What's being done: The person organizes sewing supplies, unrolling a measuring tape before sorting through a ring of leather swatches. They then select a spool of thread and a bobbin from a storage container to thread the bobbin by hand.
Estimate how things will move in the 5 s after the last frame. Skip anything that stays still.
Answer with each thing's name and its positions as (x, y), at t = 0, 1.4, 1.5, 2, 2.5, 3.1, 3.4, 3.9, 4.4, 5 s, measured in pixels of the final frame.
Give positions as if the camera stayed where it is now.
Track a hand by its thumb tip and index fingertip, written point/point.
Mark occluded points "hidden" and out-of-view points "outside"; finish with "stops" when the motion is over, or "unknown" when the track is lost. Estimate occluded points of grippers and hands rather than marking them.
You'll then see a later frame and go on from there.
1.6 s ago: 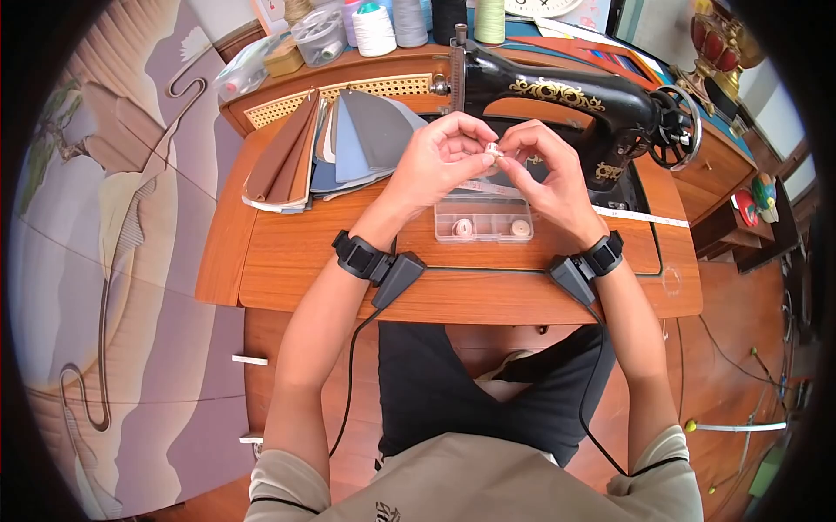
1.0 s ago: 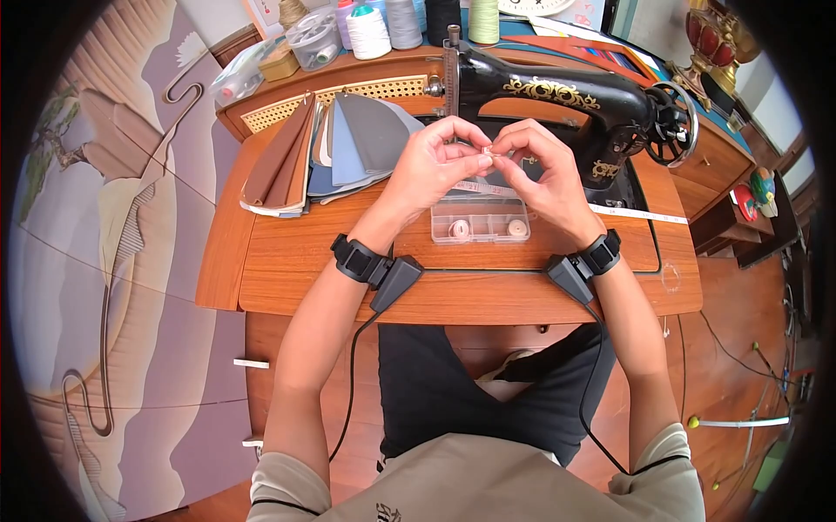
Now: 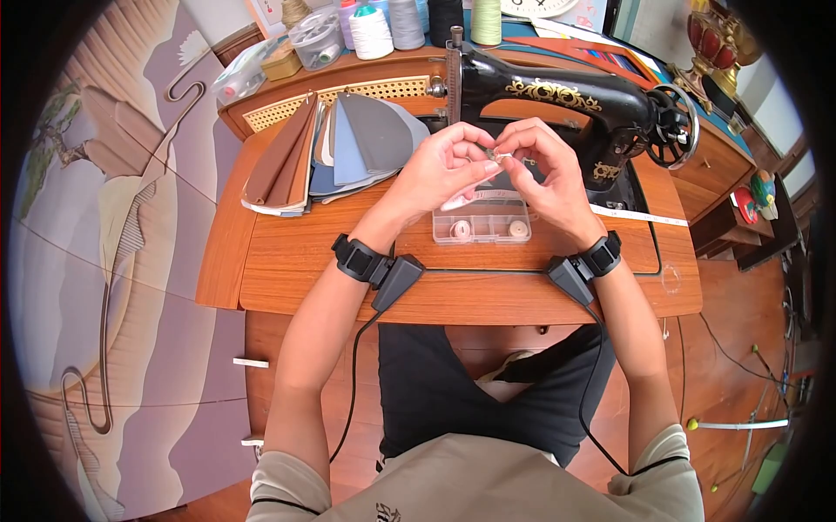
white measuring tape: (486, 194) (475, 197) (474, 197) (475, 194) (474, 191) (381, 198) (311, 197) (324, 245) (413, 239) (405, 241)
left hand: (495, 166)/(493, 148) (476, 143)/(482, 139) (474, 142)/(482, 138) (474, 139)/(480, 136) (445, 121)/(460, 117) (261, 117)/(281, 91) (145, 151)/(158, 141) (192, 147)/(192, 151) (257, 192)/(251, 196) (544, 308)/(548, 282)
right hand: (507, 161)/(505, 152) (502, 162)/(492, 153) (502, 160)/(492, 150) (504, 157)/(493, 144) (509, 149)/(505, 134) (494, 175)/(487, 166) (493, 224)/(488, 213) (530, 277)/(525, 272) (627, 265)/(620, 260) (625, 263)/(619, 255)

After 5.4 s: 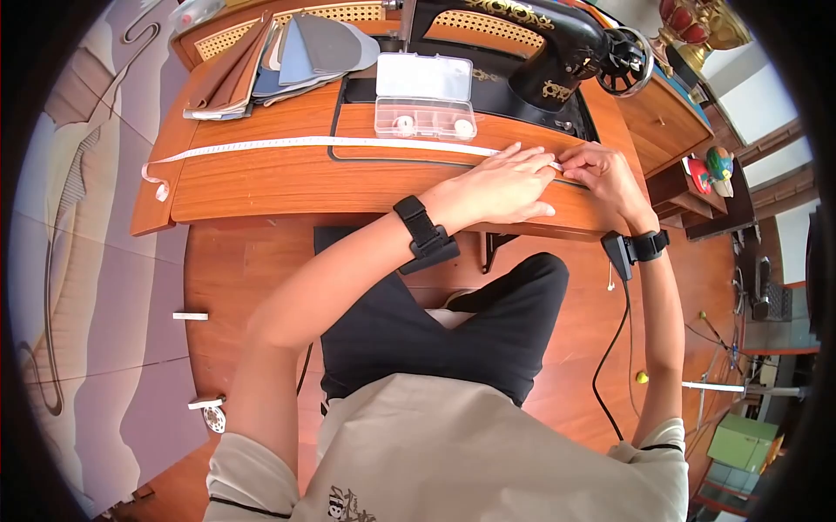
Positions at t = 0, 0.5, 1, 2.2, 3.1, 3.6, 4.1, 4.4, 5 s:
white measuring tape: (346, 141) (342, 141) (340, 146) (331, 145) (312, 150) (308, 150) (305, 150) (299, 147) (306, 150)
left hand: (548, 212)/(547, 166) (548, 224)/(548, 183) (555, 227)/(556, 177) (468, 209)/(470, 159) (410, 207)/(412, 159) (402, 199)/(403, 172) (409, 201)/(409, 170) stops
right hand: (570, 172)/(567, 165) (584, 162)/(568, 152) (578, 157)/(557, 132) (563, 178)/(556, 172) (496, 236)/(488, 154) (452, 221)/(435, 135) (519, 176)/(510, 157) (505, 164)/(498, 157) (532, 170)/(522, 162)

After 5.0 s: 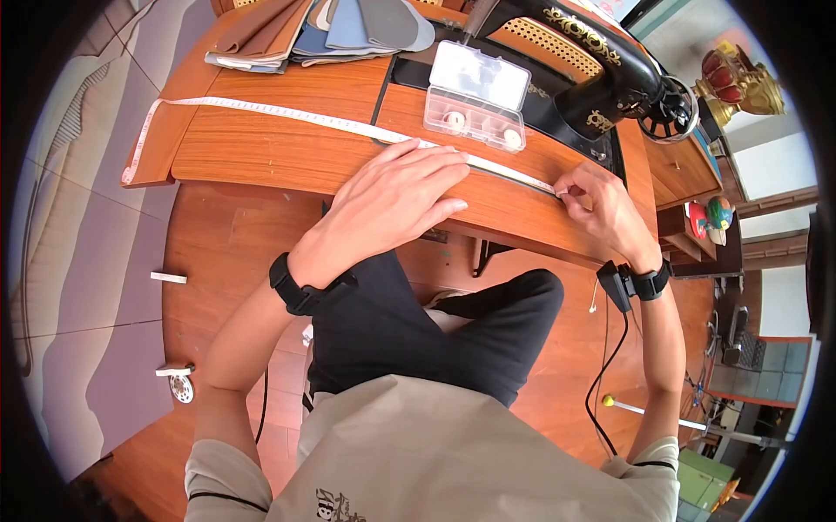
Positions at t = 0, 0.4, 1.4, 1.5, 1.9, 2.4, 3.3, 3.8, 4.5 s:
white measuring tape: (346, 124) (348, 121) (359, 123) (357, 122) (355, 124) (357, 123) (352, 123) (357, 125) (363, 127)
left hand: (457, 204)/(462, 166) (451, 193)/(453, 159) stops
right hand: (573, 198)/(565, 188) (562, 189)/(557, 181) (592, 206)/(591, 200) (589, 204)/(589, 199) (588, 203)/(590, 198) (583, 231)/(582, 191) (578, 183)/(577, 141) (572, 199)/(571, 189) (586, 201)/(585, 193)

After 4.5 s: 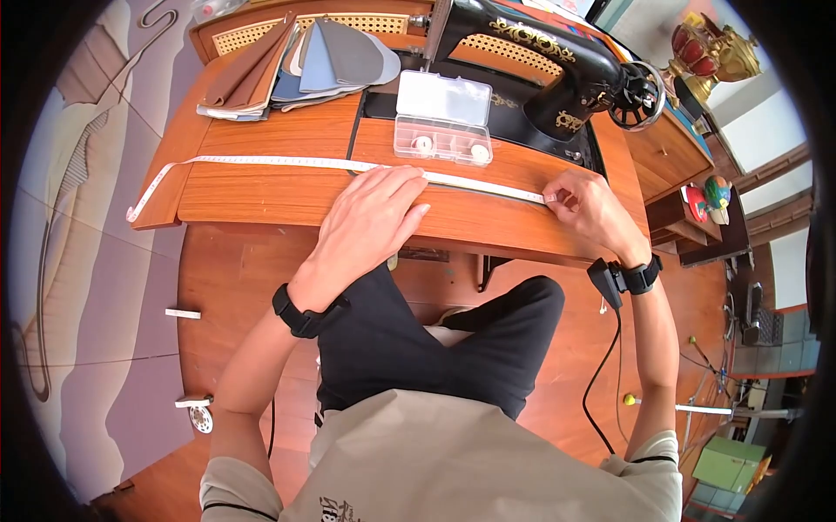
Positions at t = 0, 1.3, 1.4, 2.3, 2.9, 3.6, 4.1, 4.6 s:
white measuring tape: (337, 163) (300, 139) (305, 129) (311, 120) (304, 129) (309, 122) (313, 120) (302, 131)
left hand: (420, 208)/(421, 180) (510, 82)/(504, 88) (515, 80)/(510, 89) (519, 78)/(511, 96) (510, 80)/(504, 94) (513, 79)/(513, 87) (519, 79)/(516, 86) (513, 80)/(505, 90)
right hand: (559, 202)/(557, 194) (515, 89)/(506, 65) (515, 92)/(513, 65) (521, 88)/(520, 84) (512, 94)/(514, 84) (515, 91)/(513, 71) (515, 90)/(514, 70) (510, 95)/(513, 82)

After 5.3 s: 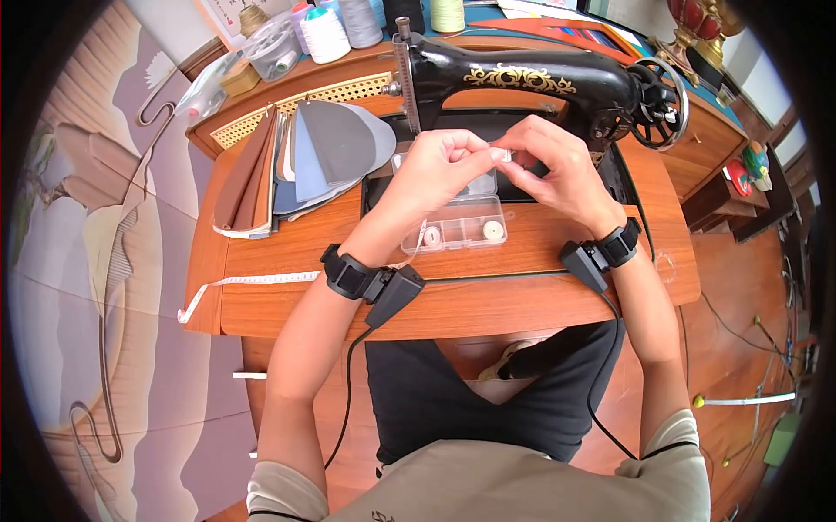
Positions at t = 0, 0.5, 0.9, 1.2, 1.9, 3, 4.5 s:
white measuring tape: (300, 277) (299, 276) (300, 276) (301, 268) (307, 256) (309, 251) (317, 250)

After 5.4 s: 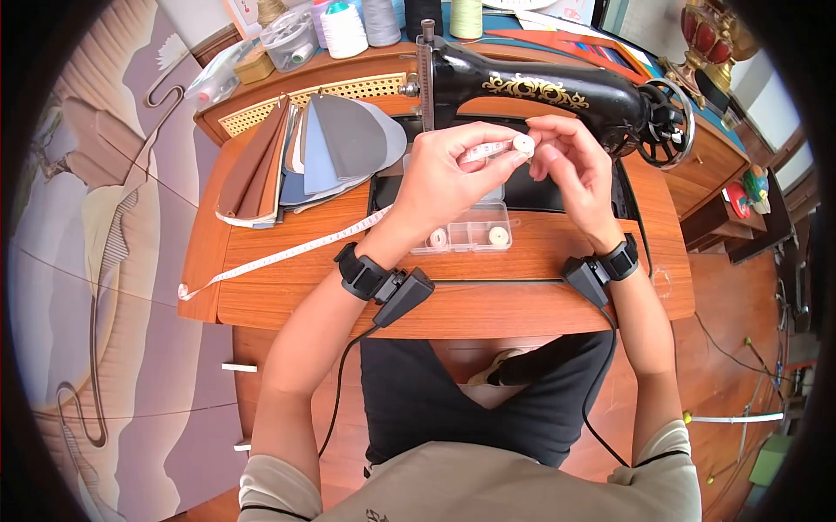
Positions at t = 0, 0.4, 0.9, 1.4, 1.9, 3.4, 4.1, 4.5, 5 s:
white measuring tape: (353, 228) (357, 225) (355, 219) (350, 233) (316, 246) (315, 258) (305, 273) stops
left hand: (514, 161)/(516, 139) (517, 168)/(524, 143) (497, 151)/(516, 130) (513, 148)/(518, 141) (515, 151)/(523, 163) (519, 155)/(530, 153) (517, 156)/(525, 152) (519, 158)/(526, 153) (528, 163)/(534, 162)
right hand: (540, 149)/(530, 122) (532, 151)/(520, 127) (539, 138)/(531, 118) (536, 142)/(532, 122) (529, 160)/(527, 138) (527, 168)/(526, 133) (528, 164)/(532, 120) (536, 157)/(540, 118) (535, 163)/(533, 128)

